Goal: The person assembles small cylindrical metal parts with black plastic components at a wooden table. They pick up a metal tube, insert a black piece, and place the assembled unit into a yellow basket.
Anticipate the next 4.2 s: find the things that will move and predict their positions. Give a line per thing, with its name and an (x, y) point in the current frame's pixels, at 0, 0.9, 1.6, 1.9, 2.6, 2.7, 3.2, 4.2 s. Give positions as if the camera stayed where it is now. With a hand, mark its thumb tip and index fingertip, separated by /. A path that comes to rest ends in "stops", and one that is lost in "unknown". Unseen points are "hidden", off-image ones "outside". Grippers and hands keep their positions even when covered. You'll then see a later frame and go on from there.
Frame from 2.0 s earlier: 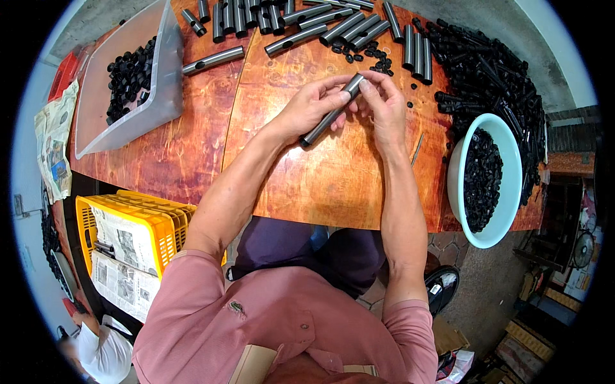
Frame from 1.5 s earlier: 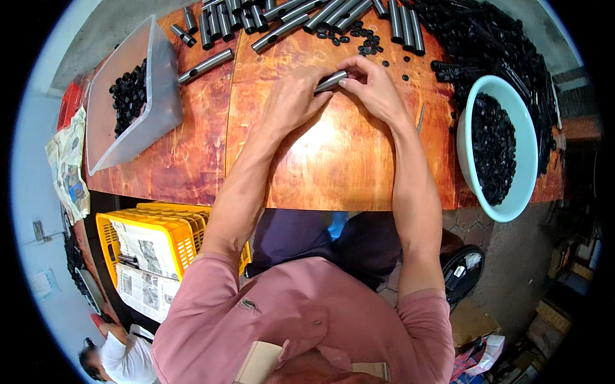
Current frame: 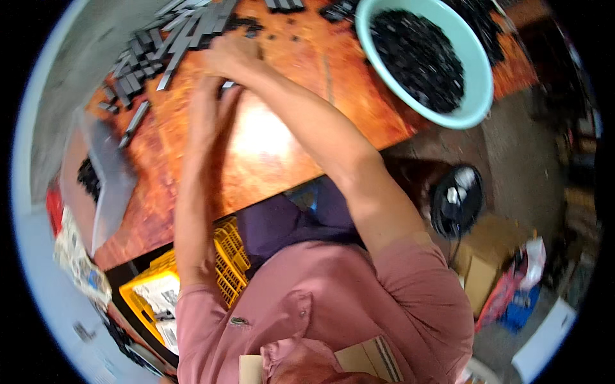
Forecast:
metal tube with side hole: (227, 85) (226, 89) (224, 96) (222, 95) (204, 114) (200, 130) (176, 235) (187, 262)
left hand: (240, 86)/(235, 74) (234, 89)/(230, 80) (238, 94)/(228, 84) (236, 93)/(228, 84) (188, 101)/(202, 89) (181, 117)/(202, 108) (158, 225)/(167, 215) (182, 264)/(182, 270)
right hand: (214, 55)/(220, 55) (208, 53)/(218, 58) (214, 52)/(226, 52) (214, 51)/(226, 50) (216, 45)/(224, 50) (222, 61)/(230, 63) (238, 57)/(247, 60) (241, 58)/(251, 60)

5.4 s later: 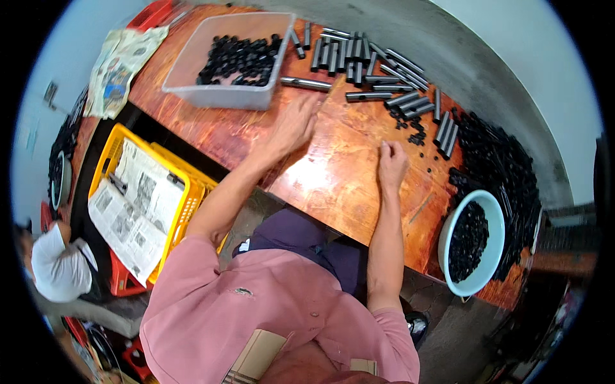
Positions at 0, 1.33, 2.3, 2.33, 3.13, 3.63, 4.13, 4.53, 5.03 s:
metal tube with side hole: (307, 84) (375, 121) (365, 118) (366, 118) (354, 126) (355, 136) (354, 133) (361, 141) (360, 133)
long black plastic insert: hidden hidden hidden hidden (381, 137) (375, 150) (379, 147) (393, 150) (387, 174)
left hand: (309, 116)/(312, 97) (374, 110)/(374, 103) (368, 107)/(378, 110) (369, 107)/(378, 110) (360, 111)/(366, 119) (361, 122)/(368, 120) (361, 119)/(366, 118) (368, 137)/(373, 127) (357, 113)/(370, 118)
right hand: (384, 142)/(384, 145) (381, 141)/(377, 137) (476, 136)/(482, 139) (477, 137)/(483, 138) (395, 159)/(394, 151) (358, 347)/(360, 343) (416, 285)/(410, 289) (393, 147)/(383, 151) (383, 179)/(385, 171)

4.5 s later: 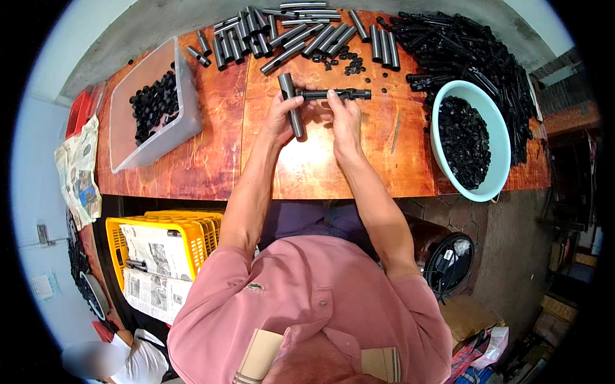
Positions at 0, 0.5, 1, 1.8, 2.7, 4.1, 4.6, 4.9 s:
metal tube with side hole: (292, 106) (293, 99) (283, 92) (287, 88) (309, 72) (338, 75) stops
long black plastic insert: (333, 94) (342, 120) (312, 135) (313, 127) (322, 118) (318, 128) stops
left hand: (300, 97)/(302, 85) (281, 81)/(296, 77) (268, 81)/(283, 70) (275, 81)/(289, 71) (321, 104)/(321, 87) (326, 103)/(335, 95) (323, 103)/(329, 99) (324, 105)/(328, 100)
right hand: (330, 91)/(325, 100) (339, 127)/(339, 118) (314, 145)/(316, 132) (307, 128)/(316, 115) (315, 120)/(326, 109) (336, 75)/(333, 79) stops

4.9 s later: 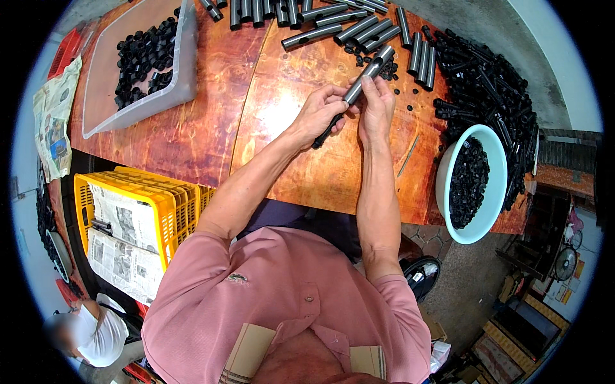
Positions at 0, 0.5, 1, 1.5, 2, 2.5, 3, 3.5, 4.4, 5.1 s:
metal tube with side hole: (368, 76) (330, 49) (286, 77) (297, 83) (303, 83) (302, 83) (308, 85) (302, 85) stops
long black plastic insert: (329, 127) (332, 113) (318, 126) (317, 136) (325, 132) (327, 128) (327, 134) (324, 128) (321, 126) (319, 127)
left hand: (345, 104)/(349, 98) (328, 75)/(337, 76) (255, 50)/(283, 52) (273, 54)/(296, 63) (280, 55)/(300, 63) (285, 53)/(298, 60) (288, 54)/(307, 63) (286, 55)/(299, 60) (278, 52)/(296, 62) (280, 53)/(294, 63)
right hand: (365, 76)/(361, 79) (349, 86)/(350, 76) (310, 130)/(312, 119) (350, 125)/(353, 100) (362, 119)/(352, 104) (366, 128)/(354, 113) (352, 116)/(344, 108) (318, 127)/(324, 124) (312, 124)/(321, 127) (309, 124)/(321, 130)

